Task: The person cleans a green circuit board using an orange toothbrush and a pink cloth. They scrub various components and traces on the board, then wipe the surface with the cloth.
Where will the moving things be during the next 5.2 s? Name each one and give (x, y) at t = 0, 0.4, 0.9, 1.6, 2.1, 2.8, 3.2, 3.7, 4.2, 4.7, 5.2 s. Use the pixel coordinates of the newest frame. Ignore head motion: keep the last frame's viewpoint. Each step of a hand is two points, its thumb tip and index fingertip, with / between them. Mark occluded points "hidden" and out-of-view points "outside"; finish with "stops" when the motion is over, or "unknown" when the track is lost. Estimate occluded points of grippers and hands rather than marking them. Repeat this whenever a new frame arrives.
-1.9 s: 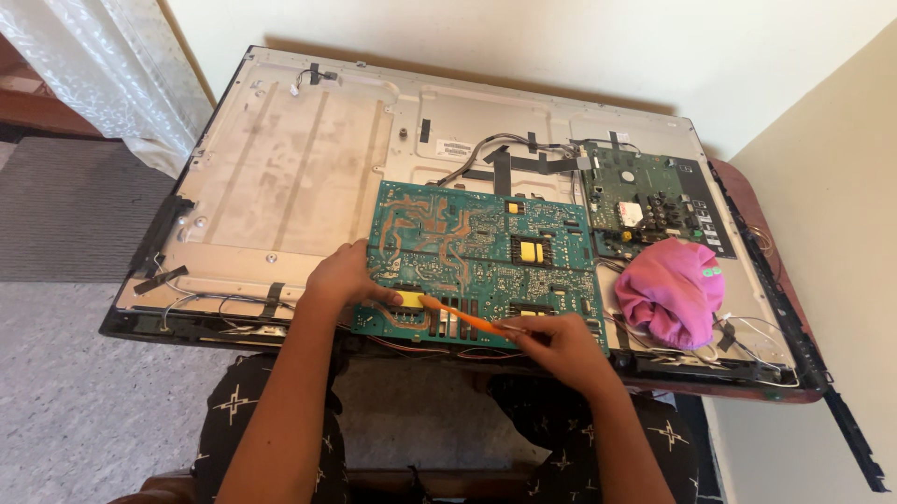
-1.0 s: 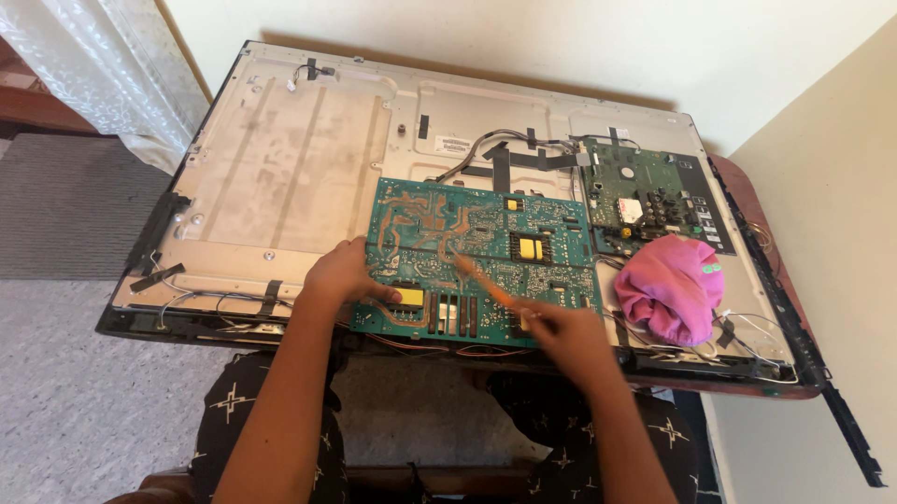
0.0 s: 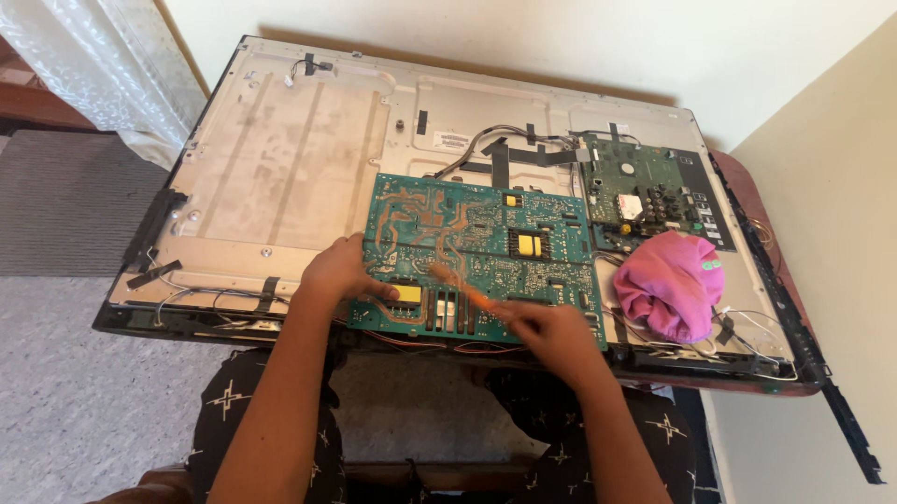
orange toothbrush: (479, 298) (516, 283) (507, 276) (561, 267) (562, 264) (569, 273) (575, 279) stops
right hand: (511, 323)/(506, 307) (538, 312)/(533, 296) (522, 303)/(522, 288) (585, 289)/(596, 279) (572, 291)/(576, 278) (573, 295)/(573, 270) (498, 301)/(477, 288) (491, 295)/(479, 287) (494, 299)/(482, 293) (500, 292)/(479, 281) (502, 293)/(484, 283)

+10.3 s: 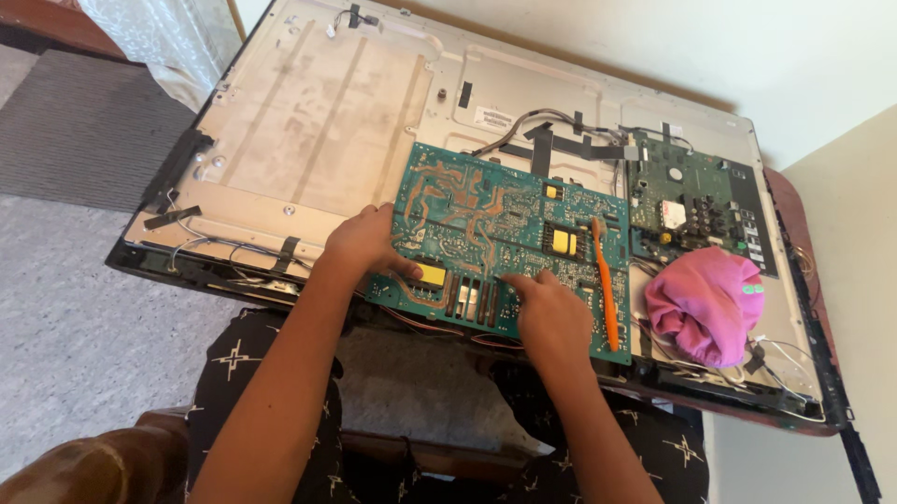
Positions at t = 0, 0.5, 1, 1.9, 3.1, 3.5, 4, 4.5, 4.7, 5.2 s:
right hand: (530, 292)/(505, 276) (532, 295)/(505, 277) (527, 290)/(506, 275) (527, 299)/(512, 280) (515, 259)/(514, 249) (511, 266)/(512, 258) (509, 264)/(509, 258) stops

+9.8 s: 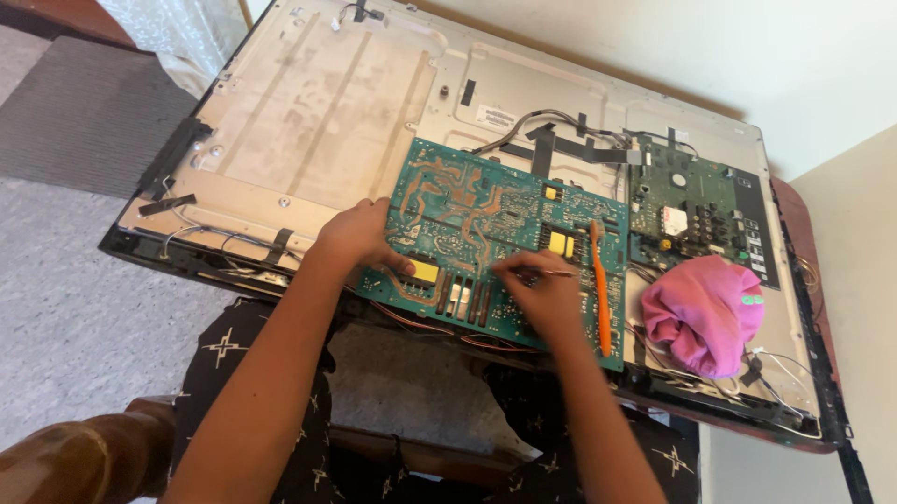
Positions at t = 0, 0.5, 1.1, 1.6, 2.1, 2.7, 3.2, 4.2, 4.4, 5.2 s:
thin metal tool with dark handle: (540, 272) (531, 266) (545, 265) (549, 266) (541, 265) (523, 260) (535, 255) (559, 262) (581, 263) (569, 256)
right hand: (498, 271)/(499, 263) (496, 264)/(495, 257) (502, 272)/(503, 267) (509, 274)/(512, 270) (501, 268)/(502, 263) (496, 261)/(495, 253) (502, 258)/(503, 255) (515, 265)/(516, 258) (539, 270)/(539, 260) (540, 265)/(546, 255)

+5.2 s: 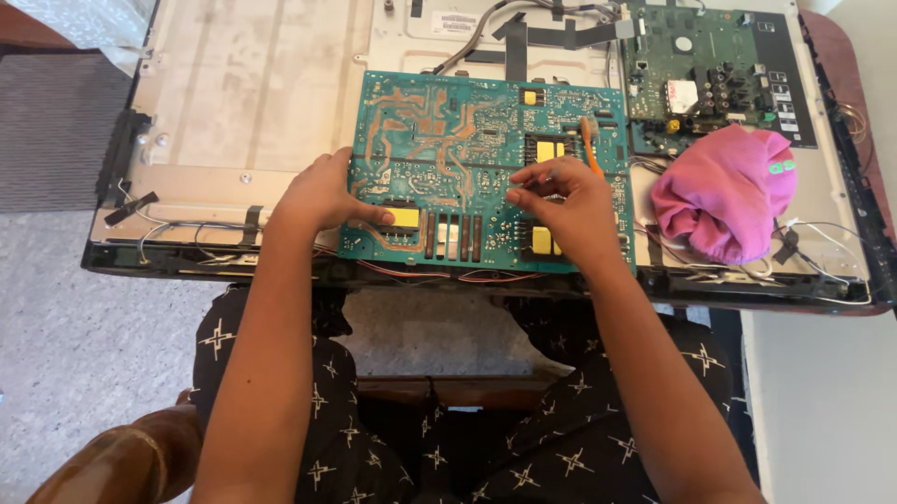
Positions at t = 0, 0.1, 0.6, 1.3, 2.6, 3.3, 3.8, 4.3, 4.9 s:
thin metal tool with dark handle: (542, 178) (546, 171) (534, 202) (522, 216) (529, 207) (502, 176) (495, 184) (490, 175) (491, 171)
right hand: (513, 195)/(518, 182) (513, 192)/(517, 178) (494, 206)/(507, 196) (489, 217)/(493, 204) (491, 211)/(494, 198) (488, 193)/(485, 178) (481, 200)/(483, 187) (481, 196)/(483, 183) (484, 199)/(478, 180)

